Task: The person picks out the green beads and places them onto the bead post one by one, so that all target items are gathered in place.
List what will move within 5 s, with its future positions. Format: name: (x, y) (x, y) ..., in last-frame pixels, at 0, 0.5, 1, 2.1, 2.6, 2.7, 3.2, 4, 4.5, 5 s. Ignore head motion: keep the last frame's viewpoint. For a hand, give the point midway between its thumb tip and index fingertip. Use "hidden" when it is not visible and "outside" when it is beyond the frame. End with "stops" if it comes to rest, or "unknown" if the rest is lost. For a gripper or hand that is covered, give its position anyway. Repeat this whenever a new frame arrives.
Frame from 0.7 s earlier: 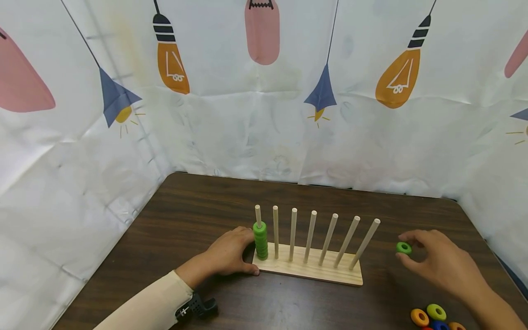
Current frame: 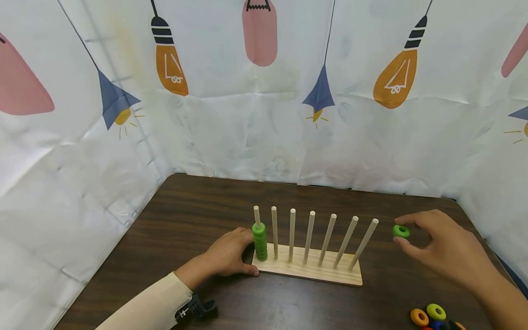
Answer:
green ring bead: (401, 231) (397, 223) (391, 216) (367, 214) (354, 214) (352, 214) (342, 213) (322, 211) (313, 210) (301, 208)
right hand: (393, 236) (389, 229) (382, 221) (358, 220) (344, 218) (340, 218) (331, 217) (312, 216) (301, 215) (289, 213)

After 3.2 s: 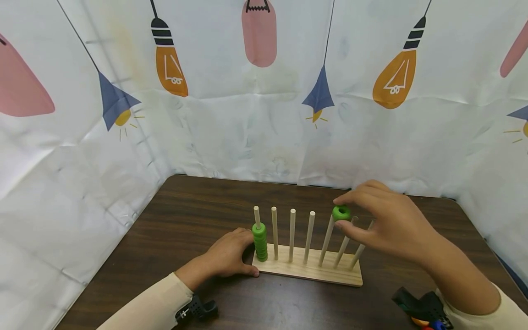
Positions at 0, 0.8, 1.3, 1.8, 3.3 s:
green ring bead: (342, 214) (322, 211) (313, 210) (301, 208) (264, 204)
right hand: (331, 218) (312, 216) (301, 215) (289, 213) (250, 210)

